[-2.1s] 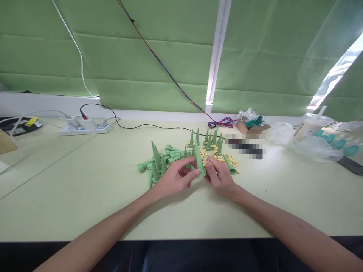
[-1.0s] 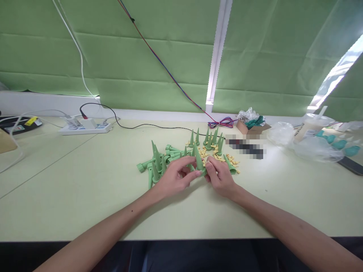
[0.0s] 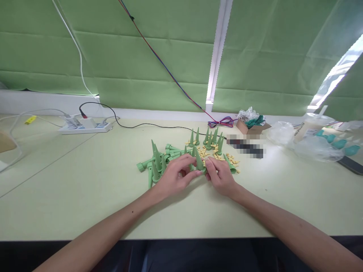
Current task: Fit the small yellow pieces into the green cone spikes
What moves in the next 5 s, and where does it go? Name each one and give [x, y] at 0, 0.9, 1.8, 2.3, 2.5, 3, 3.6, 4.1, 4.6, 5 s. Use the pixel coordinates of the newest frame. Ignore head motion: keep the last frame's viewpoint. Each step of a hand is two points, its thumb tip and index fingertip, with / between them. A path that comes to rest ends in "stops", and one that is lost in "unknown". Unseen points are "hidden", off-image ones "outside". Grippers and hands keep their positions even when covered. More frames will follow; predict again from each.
left hand: [201, 171]/[199, 170] [199, 170]/[197, 173] [199, 170]/[195, 174] [199, 170]/[193, 175] [199, 171]/[193, 175] [199, 171]/[195, 175] stops

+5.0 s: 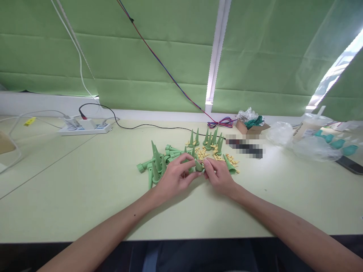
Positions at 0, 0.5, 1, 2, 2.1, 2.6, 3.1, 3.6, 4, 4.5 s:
small yellow piece: [203, 165] [203, 166] [203, 165] [203, 163] [204, 163] [207, 159] [204, 164] [205, 165] [205, 165] [208, 161]
left hand: [199, 172]/[197, 174] [199, 173]/[197, 174] [199, 173]/[198, 174] [194, 170]/[204, 164] [194, 170]/[204, 164] [193, 161]/[192, 169] [201, 169]/[192, 179] [204, 174]/[193, 180] [200, 169]/[192, 176] [195, 158]/[194, 175]

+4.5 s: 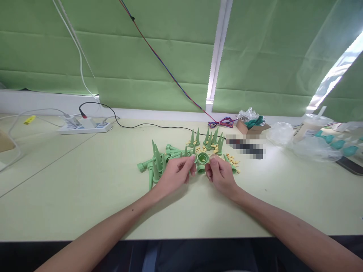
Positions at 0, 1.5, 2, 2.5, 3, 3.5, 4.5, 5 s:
green cone spike: [202, 159] [200, 164] [198, 163] [198, 165] [202, 162] [200, 168] [201, 166] [200, 160]
left hand: [196, 158]/[194, 174] [203, 172]/[196, 177] [202, 172]/[192, 175] [198, 170]/[201, 169] [196, 161]/[194, 162] [201, 165]/[195, 178] [202, 172]/[197, 174] [198, 165]/[198, 160]
right hand: [211, 158]/[210, 173] [206, 161]/[210, 174] [204, 161]/[208, 176] [206, 158]/[208, 179] [211, 155]/[210, 174] [206, 162]/[208, 177] [208, 157]/[210, 180] [208, 158]/[207, 175]

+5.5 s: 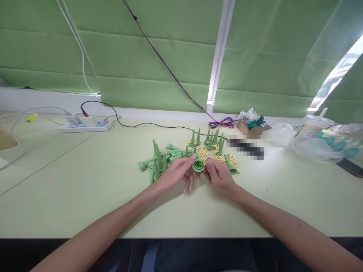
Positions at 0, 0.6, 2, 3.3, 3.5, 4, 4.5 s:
left hand: [198, 155]/[198, 174] [201, 165]/[197, 173] [201, 170]/[201, 173] [203, 171]/[196, 177] [202, 170]/[192, 176] [201, 165]/[198, 171] [199, 161]/[195, 175]
right hand: [206, 162]/[208, 176] [208, 162]/[210, 175] [206, 156]/[211, 180] [204, 163]/[212, 175] [204, 163]/[213, 175] [204, 160]/[212, 173] [197, 169]/[212, 178]

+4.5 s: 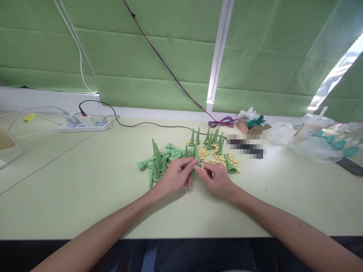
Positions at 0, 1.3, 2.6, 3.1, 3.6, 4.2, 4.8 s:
green cone spike: [197, 159] [198, 164] [199, 164] [199, 164] [198, 161] [196, 162] [194, 174]
small yellow piece: [202, 165] [201, 173] [200, 173] [201, 173] [201, 170] [200, 177] [199, 183]
left hand: [198, 161]/[195, 175] [202, 164]/[196, 179] [203, 164]/[198, 180] [203, 164]/[198, 179] [202, 166]/[197, 175] [198, 167]/[198, 155] [195, 175]/[198, 177]
right hand: [197, 169]/[212, 178] [196, 174]/[205, 184] [192, 176]/[209, 183] [193, 174]/[210, 182] [195, 171]/[209, 180] [200, 162]/[212, 173] [207, 155]/[207, 161]

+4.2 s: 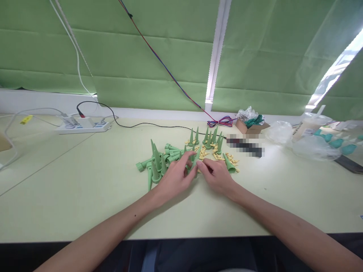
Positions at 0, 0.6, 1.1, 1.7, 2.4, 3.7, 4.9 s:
green cone spike: [195, 162] [192, 174] [193, 177] [193, 177] [193, 176] [194, 176] [196, 169]
left hand: [197, 167]/[197, 155] [194, 175]/[197, 178] [202, 175]/[198, 180] [201, 172]/[197, 174] [200, 171]/[198, 173] [201, 175]/[199, 171] [198, 171]/[197, 168]
right hand: [199, 162]/[210, 173] [205, 156]/[206, 161] [209, 155]/[206, 155] [210, 158]/[205, 156] [207, 160]/[198, 155] [203, 159]/[202, 160] [206, 153]/[200, 154]

